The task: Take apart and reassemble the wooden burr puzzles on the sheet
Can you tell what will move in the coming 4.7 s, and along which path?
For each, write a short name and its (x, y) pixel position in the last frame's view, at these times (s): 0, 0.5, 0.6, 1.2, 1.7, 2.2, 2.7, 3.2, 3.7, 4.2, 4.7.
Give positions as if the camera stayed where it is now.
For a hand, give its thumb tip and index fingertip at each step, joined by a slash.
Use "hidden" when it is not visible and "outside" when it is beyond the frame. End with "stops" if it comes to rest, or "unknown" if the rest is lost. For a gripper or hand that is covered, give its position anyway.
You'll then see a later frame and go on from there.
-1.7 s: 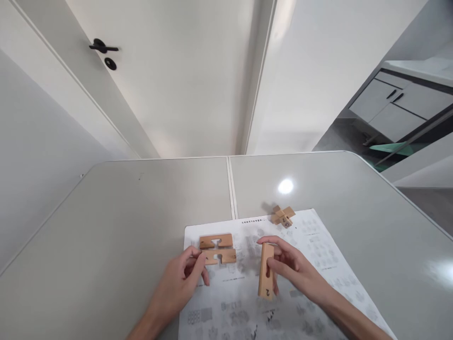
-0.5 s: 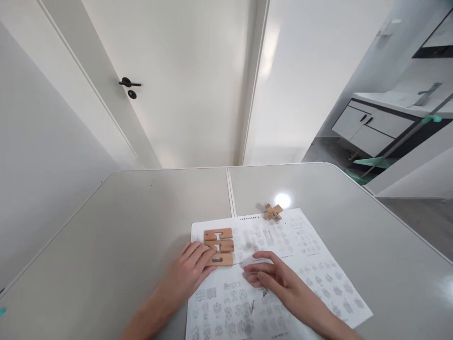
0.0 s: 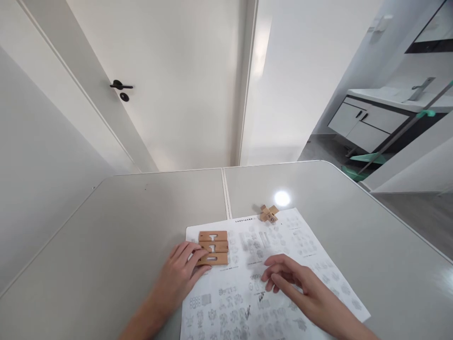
pale notched wooden bar marked 1: (268, 213) (268, 213) (269, 214) (236, 236) (215, 251) (214, 255) (209, 250) (211, 246) (205, 247) (208, 259) (218, 279)
pale notched wooden bar marked 2: (268, 212) (268, 212) (269, 212) (236, 231) (215, 238) (214, 239) (209, 238) (213, 243) (232, 251) (220, 300) (221, 294)
pale notched wooden bar marked 3: (269, 213) (269, 213) (270, 214) (237, 235) (215, 245) (214, 246) (211, 245) (216, 243) (207, 242) (206, 250) (218, 270)
left hand: (207, 263)/(208, 254) (216, 252)/(218, 251) (218, 250)/(220, 250) (216, 250)/(220, 241) (216, 258)/(215, 234) (218, 267)/(215, 231) (213, 253)/(214, 233) (211, 244)/(221, 237) (210, 249)/(213, 237) (211, 272)/(209, 240) (220, 303)/(223, 259)
right hand: (274, 271)/(265, 270) (271, 221)/(278, 216) (268, 222)/(275, 217) (246, 240)/(241, 236) (222, 248)/(218, 250) (222, 252)/(219, 255) (223, 246)/(215, 240) (221, 253)/(216, 234) (232, 268)/(222, 235) (223, 332)/(213, 279) (230, 273)/(224, 262)

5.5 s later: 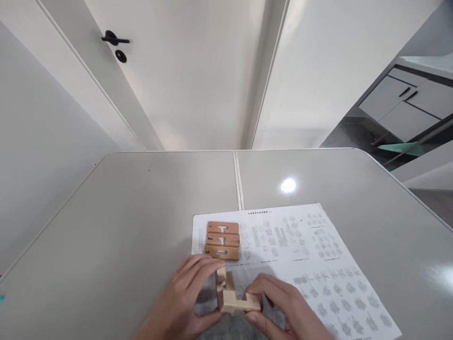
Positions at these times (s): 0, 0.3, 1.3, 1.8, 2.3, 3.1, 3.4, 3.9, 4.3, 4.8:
pale notched wooden bar marked 1: (222, 283) (217, 292) (215, 285) stops
pale notched wooden bar marked 3: (242, 302) (250, 281) (235, 275) stops
left hand: (219, 303)/(226, 269) (216, 305)/(217, 271) (187, 270)/(186, 256) (189, 269)/(189, 258) (190, 268)/(191, 260) (192, 267)/(190, 268) (191, 269)/(189, 269) (189, 271)/(187, 269) (186, 275)/(184, 270) (186, 277)/(185, 272)
right hand: (248, 309)/(248, 304) (256, 293)/(262, 300) (301, 289)/(300, 281) unknown

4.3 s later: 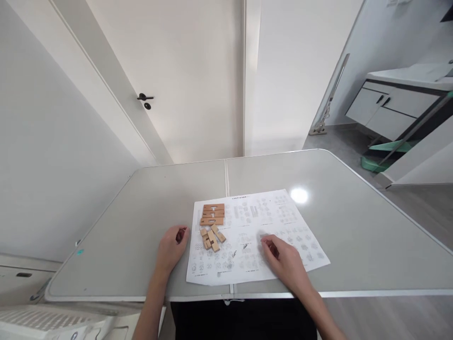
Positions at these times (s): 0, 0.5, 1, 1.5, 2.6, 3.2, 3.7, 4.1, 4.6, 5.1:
left hand: (187, 230)/(187, 231) (187, 231)/(187, 232) (186, 232)/(187, 233) (188, 233)/(188, 234) (189, 239)/(190, 237) (190, 238)/(191, 237) (189, 238)/(190, 237) (190, 240)/(191, 238) stops
right hand: (264, 245)/(262, 245) (266, 246)/(263, 247) (266, 249)/(263, 248) (266, 248)/(263, 248) (266, 252)/(264, 253) stops

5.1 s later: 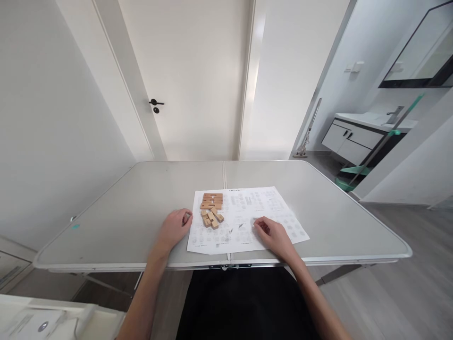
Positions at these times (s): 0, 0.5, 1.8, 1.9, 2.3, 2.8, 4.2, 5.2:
left hand: (192, 218)/(192, 218) (192, 217)/(192, 218) (196, 205)/(197, 204) (202, 202)/(202, 200) (207, 195)/(208, 191) (206, 194)/(209, 191) (207, 194)/(207, 194) (225, 220)/(220, 220)
right hand: (257, 226)/(256, 229) (257, 226)/(256, 229) (256, 225)/(255, 229) (256, 225)/(255, 229) (255, 225)/(254, 228) (220, 201)/(217, 194) (219, 207)/(218, 197) (221, 208)/(211, 202)

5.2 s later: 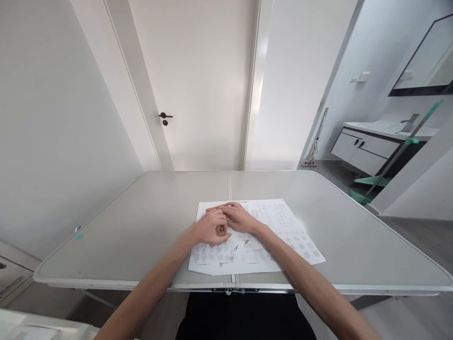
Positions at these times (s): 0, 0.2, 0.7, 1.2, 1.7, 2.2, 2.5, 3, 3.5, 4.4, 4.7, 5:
flat wooden slat with T-shaped notch: (214, 208) (214, 208) (214, 208) (230, 207) (230, 208) (229, 208) (229, 208) (229, 208) (229, 208) (229, 208) (229, 208) hidden
flat wooden slat with T-shaped notch: hidden hidden hidden (230, 211) (230, 216) (229, 215) (227, 213) (223, 199) stops
flat wooden slat with oval slot: hidden hidden hidden (230, 215) (229, 222) (229, 224) (229, 223) (228, 221) (231, 198) (232, 196) (230, 197) (225, 200)
left hand: (230, 235)/(225, 235) (229, 233)/(224, 235) (229, 233)/(225, 234) (225, 228)/(221, 229) (225, 213)/(223, 214) (229, 218)/(225, 216) (228, 215)/(224, 217) (219, 201)/(218, 205) stops
right hand: (226, 221)/(215, 214) (226, 220)/(216, 216) (226, 221)/(215, 214) (230, 222)/(229, 210) (231, 227)/(231, 214) (233, 228)/(234, 220) (232, 228)/(232, 222) (231, 223)/(237, 221) (234, 199)/(231, 204) (234, 204)/(230, 191) (233, 206)/(229, 190) (230, 211)/(221, 197)

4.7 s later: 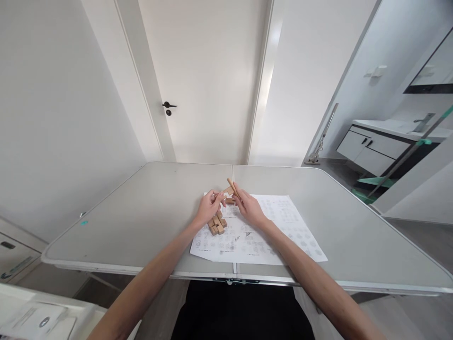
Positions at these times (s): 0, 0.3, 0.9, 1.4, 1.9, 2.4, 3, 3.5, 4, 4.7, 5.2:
flat wooden slat with T-shaped notch: (231, 201) hidden hidden hidden hidden hidden (234, 200) (240, 191) (243, 185) (239, 192) (235, 188)
flat wooden slat with oval slot: (234, 189) (229, 192) (230, 191) (227, 193) (227, 193) (227, 193) (220, 188) stops
left hand: (223, 193)/(222, 199) (224, 194)/(223, 200) (230, 198)/(227, 203) (230, 198)/(229, 202) (230, 198)/(230, 203) (230, 197)/(230, 204) (221, 190)/(223, 196) (220, 190)/(224, 195) stops
right hand: (236, 198)/(233, 182) (233, 203)/(224, 189) (236, 201)/(230, 185) (233, 202)/(225, 190) (234, 201)/(225, 190) (233, 201)/(225, 191) (235, 202)/(236, 198) (241, 190)/(241, 195) (247, 185)/(242, 188) (243, 189)/(241, 184) (244, 187)/(238, 188)

